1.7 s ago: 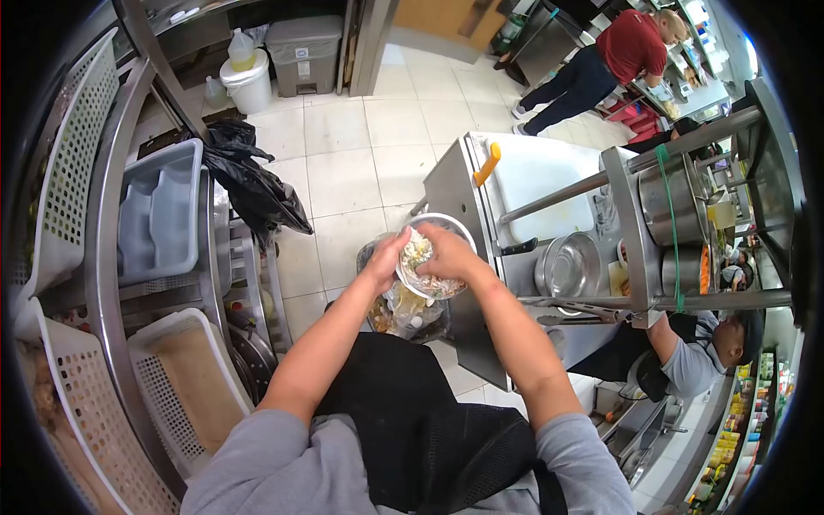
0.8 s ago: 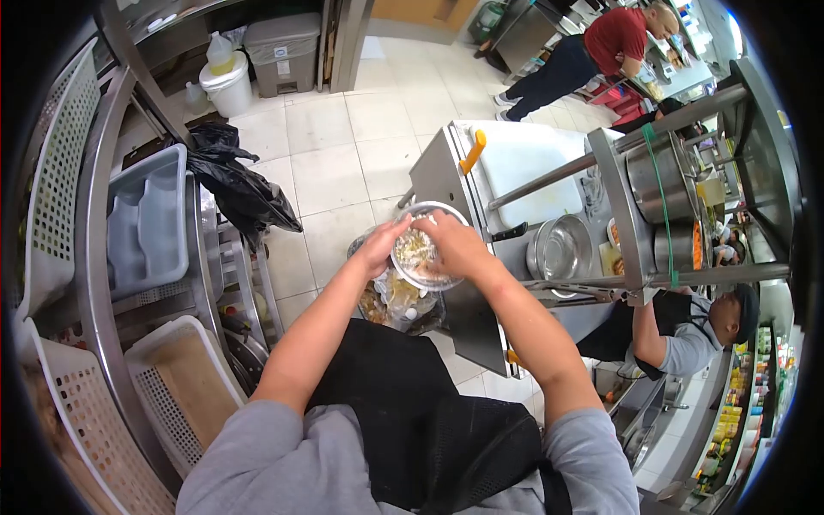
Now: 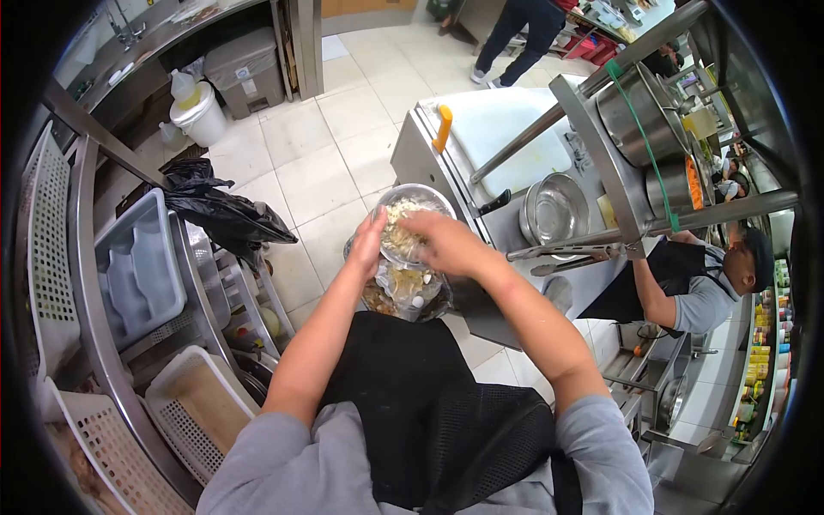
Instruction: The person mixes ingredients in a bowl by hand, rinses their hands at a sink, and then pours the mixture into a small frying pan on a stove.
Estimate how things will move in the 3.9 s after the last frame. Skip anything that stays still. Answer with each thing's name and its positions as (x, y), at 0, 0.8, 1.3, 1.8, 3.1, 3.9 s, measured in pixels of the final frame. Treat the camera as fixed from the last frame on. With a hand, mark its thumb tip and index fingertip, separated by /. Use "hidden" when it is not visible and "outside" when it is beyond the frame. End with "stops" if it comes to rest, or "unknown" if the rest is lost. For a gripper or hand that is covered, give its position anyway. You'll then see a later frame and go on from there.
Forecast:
steel mixing bowl with shredded food mixture: (415, 227) (421, 226) (418, 213) (417, 219) (416, 212) (433, 223)
left hand: (382, 207)/(396, 208) (391, 205)/(404, 207) (389, 200)/(399, 195) (387, 213)/(392, 207) (385, 205)/(390, 200) (399, 205)/(407, 202)
right hand: (423, 255)/(406, 223) (426, 256)/(404, 224) (431, 239)/(416, 192) (428, 248)/(420, 208) (434, 232)/(427, 190) (420, 243)/(423, 198)

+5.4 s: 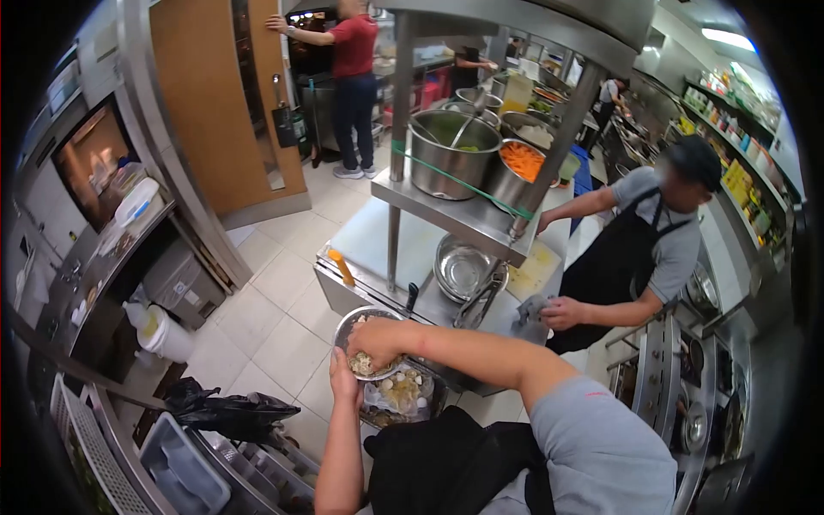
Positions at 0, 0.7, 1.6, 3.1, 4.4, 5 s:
right hand: (375, 368)/(350, 350) (382, 356)/(359, 337) (369, 363)/(345, 339) (358, 374)/(339, 344) (366, 350)/(345, 326) (386, 358)/(360, 347)

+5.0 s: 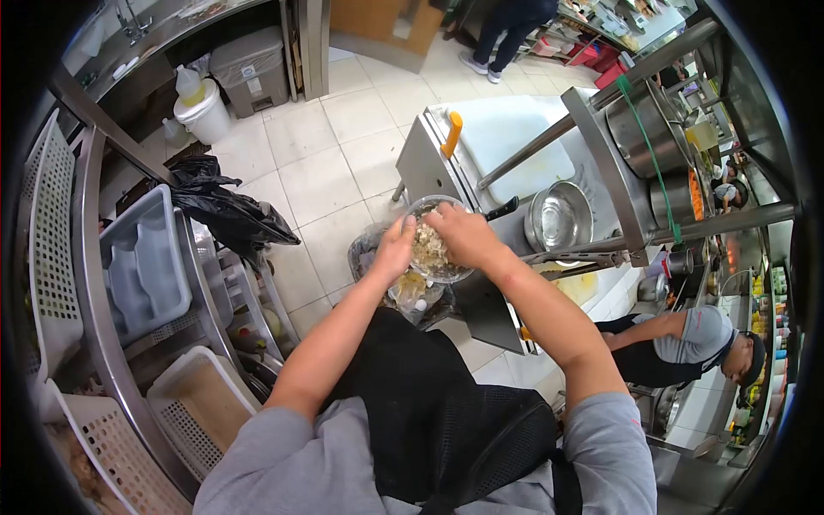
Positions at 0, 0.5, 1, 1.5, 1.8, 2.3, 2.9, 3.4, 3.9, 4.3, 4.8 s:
steel mixing bowl with shredded food mixture: (440, 239) (433, 230) (439, 230) (439, 227) (439, 227) (436, 217) (447, 221) (444, 216) (435, 213) (441, 219) (448, 219)
left hand: (413, 216)/(417, 213) (409, 217)/(408, 208) (412, 212)/(417, 207) (407, 205)/(415, 200) (408, 206)/(416, 203) (408, 200)/(416, 196) (415, 200)/(423, 199) (416, 199)/(424, 199) (411, 199)/(418, 196) (414, 198)/(418, 198) (418, 196)/(426, 196)
right hand: (450, 250)/(433, 221) (425, 248)/(438, 208) (426, 245)/(429, 200) (437, 237)/(434, 197) (449, 259)/(434, 231) (448, 235)/(440, 196) (433, 240)/(425, 209) (453, 223)/(444, 192) (441, 231)/(443, 195) (431, 237)/(438, 205) (430, 241)/(427, 201)

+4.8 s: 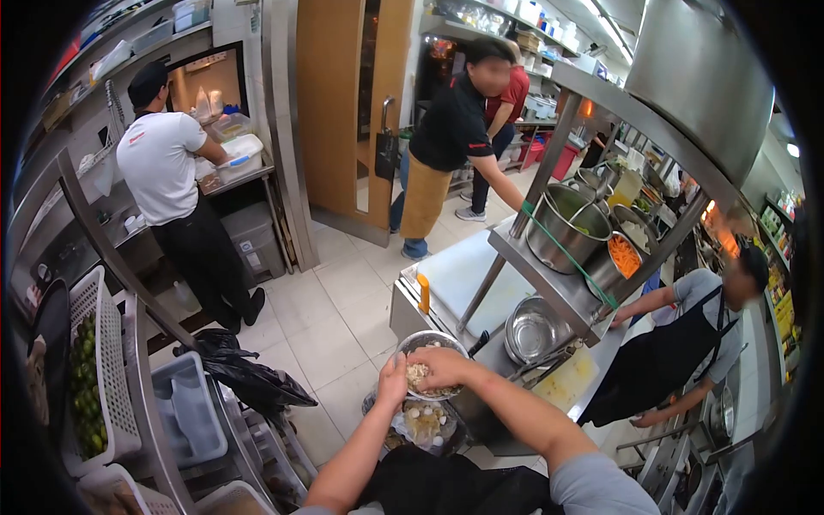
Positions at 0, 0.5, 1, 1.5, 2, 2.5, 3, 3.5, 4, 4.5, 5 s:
steel mixing bowl with shredded food mixture: (431, 366) (432, 365) (432, 375) (442, 384) (450, 389) (451, 382) (444, 371) (462, 385) (462, 387) (468, 392) (476, 400)
left hand: (402, 354)/(410, 351) (403, 359)/(411, 358) (403, 364)/(412, 361) (412, 369)/(422, 371) (426, 372)/(433, 373) (432, 370)/(440, 373) (432, 352)/(441, 359) (454, 357)/(462, 365) (457, 356)/(465, 365) (466, 363)/(474, 372) (474, 371)/(482, 376)
right hand: (418, 386)/(409, 356) (436, 374)/(422, 350) (433, 384)/(430, 359) (433, 400)/(433, 374) (455, 409)/(449, 390) (463, 398)/(454, 368) (434, 387)/(442, 366) (457, 397)/(474, 374) (468, 389)/(483, 369) (467, 398)/(486, 379) (458, 395)/(492, 392)

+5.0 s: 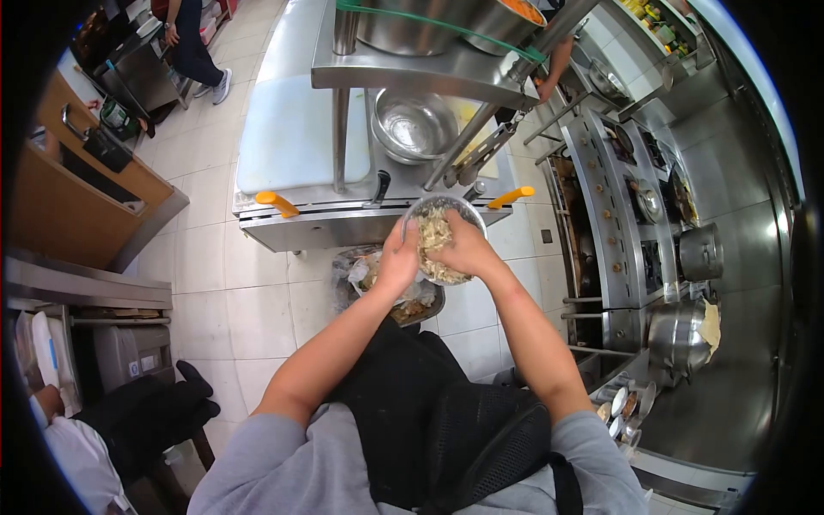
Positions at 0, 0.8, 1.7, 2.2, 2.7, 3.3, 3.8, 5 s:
steel mixing bowl with shredded food mixture: (444, 241) (445, 239) (447, 236) (438, 219) (442, 222) (440, 222) (437, 227) (438, 238)
left hand: (415, 222)/(421, 214) (413, 219)/(421, 215) (417, 212)/(426, 207) (409, 202)/(414, 197) (414, 203)/(419, 198) (411, 208)/(418, 202) (408, 216)/(413, 209) (410, 222)/(418, 215)
right hand: (429, 256)/(445, 218) (454, 242)/(452, 214) (433, 251)/(435, 214) (463, 239)/(464, 196) (461, 229)/(459, 193) (463, 238)/(457, 198) (451, 240)/(457, 207) (467, 245)/(452, 222)

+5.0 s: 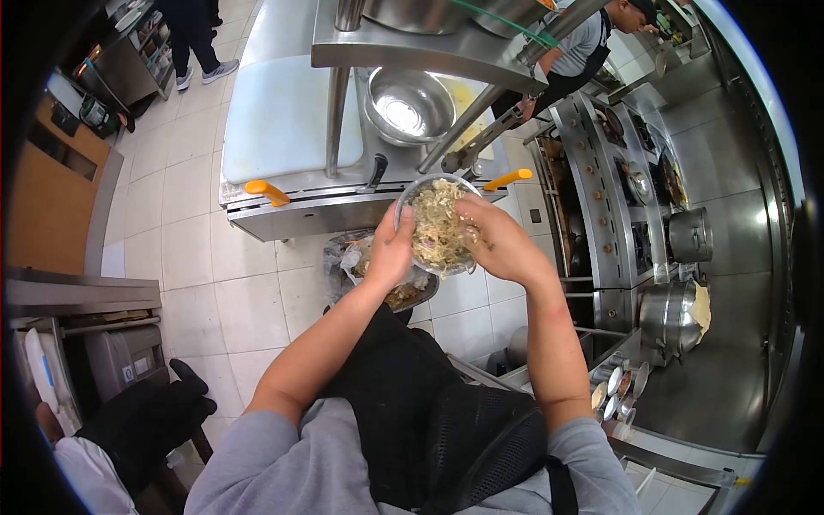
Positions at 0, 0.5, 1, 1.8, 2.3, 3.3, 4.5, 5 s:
steel mixing bowl with shredded food mixture: (440, 224) (435, 221) (430, 219) (425, 230) (454, 225) (615, 221) (620, 146) (603, 142)
left hand: (412, 208)/(418, 200) (404, 205)/(412, 197) (399, 208)/(404, 201) (391, 208)/(396, 201) (429, 210)/(432, 203) (610, 201)/(606, 203) (613, 129)/(610, 131) (596, 128)/(591, 128)
right hand: (474, 232)/(459, 208) (461, 218)/(461, 201) (443, 244)/(451, 206) (430, 261)/(427, 219) (468, 242)/(474, 209) (619, 219)/(625, 207) (636, 144)/(635, 135) (618, 135)/(619, 131)

